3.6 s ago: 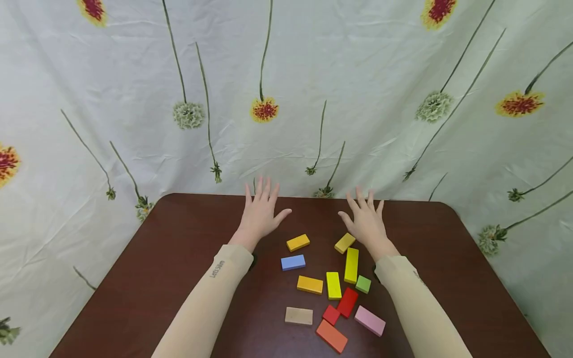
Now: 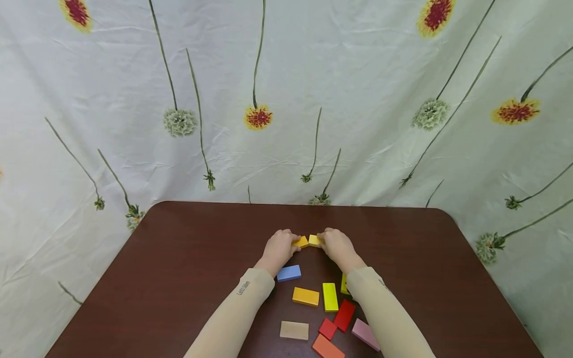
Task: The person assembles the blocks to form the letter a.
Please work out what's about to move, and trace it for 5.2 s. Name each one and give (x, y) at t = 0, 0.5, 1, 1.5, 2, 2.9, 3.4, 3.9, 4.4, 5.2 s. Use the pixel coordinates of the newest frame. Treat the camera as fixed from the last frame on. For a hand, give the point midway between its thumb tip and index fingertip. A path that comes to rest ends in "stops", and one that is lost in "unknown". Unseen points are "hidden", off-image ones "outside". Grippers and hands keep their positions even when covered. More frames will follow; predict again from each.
long bright yellow block: (344, 283) (344, 283) (344, 283) (344, 283) (348, 273) (340, 262) (337, 259) stops
right hand: (306, 240) (307, 240) (308, 237) (330, 250) (333, 279) (328, 269) (325, 264) (324, 263) (323, 261) (328, 258)

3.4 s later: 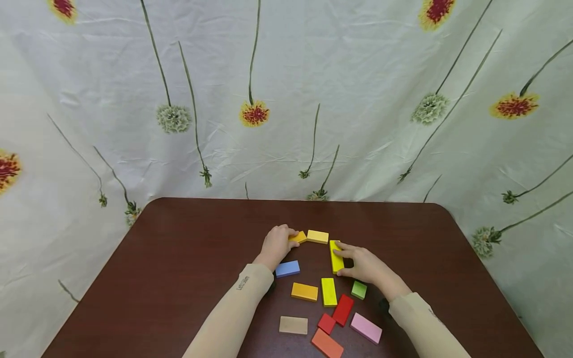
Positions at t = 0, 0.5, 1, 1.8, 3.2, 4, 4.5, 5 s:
blue wooden block: (287, 268) (287, 268) (287, 268) (287, 268) (287, 268) (290, 266) (294, 266) (307, 268)
left hand: (287, 237) (288, 238) (288, 236) (288, 236) (288, 230) (282, 266) (285, 267) (298, 270)

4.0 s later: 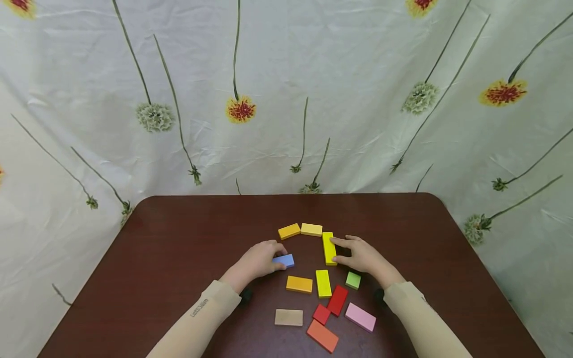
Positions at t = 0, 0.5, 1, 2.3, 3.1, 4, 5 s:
blue wooden block: (284, 261) (288, 261) (300, 263) (315, 267) stops
orange-yellow wooden block: (299, 284) (299, 284) (299, 284) (299, 284) (299, 287) (288, 268) (293, 268)
left hand: (275, 261) (278, 262) (291, 264) (306, 264) (287, 290) (276, 271) (287, 270)

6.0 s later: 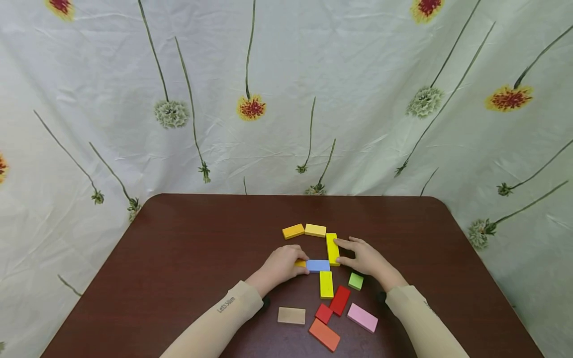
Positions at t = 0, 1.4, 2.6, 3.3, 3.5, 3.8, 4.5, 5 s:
small green block: (355, 281) (355, 283) (337, 274) (335, 270) stops
right hand: (324, 250) (342, 286) (325, 277) (325, 271) (328, 262) stops

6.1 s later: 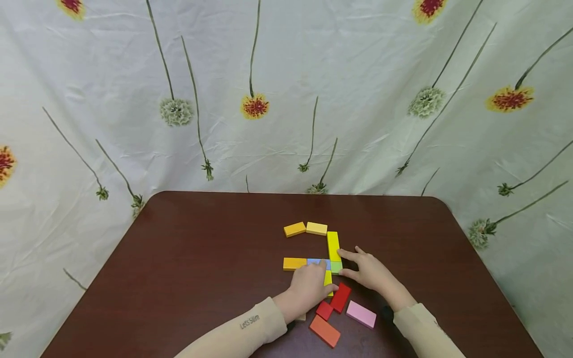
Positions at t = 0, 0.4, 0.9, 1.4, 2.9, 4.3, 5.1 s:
shorter bright yellow block: (329, 282) (323, 281) (285, 274) (271, 276) (275, 279) stops
left hand: (319, 275) (309, 280) (272, 277) (261, 277) (269, 274) (272, 274) unknown
right hand: (327, 262) (327, 261) (328, 261) (327, 261) (328, 261) (328, 260) (325, 300)

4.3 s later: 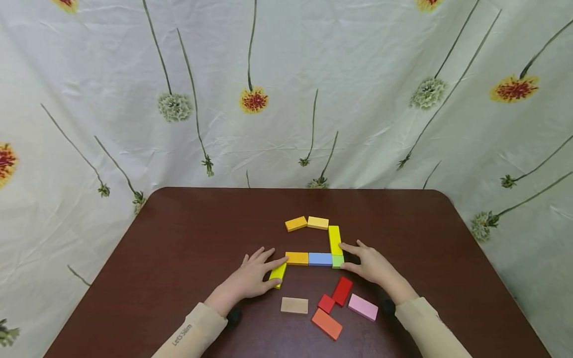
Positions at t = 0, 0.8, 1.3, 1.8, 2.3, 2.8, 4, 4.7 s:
right hand: (329, 255) (327, 294) (331, 291) (329, 283) (328, 286) (327, 285) (328, 283) (327, 267)

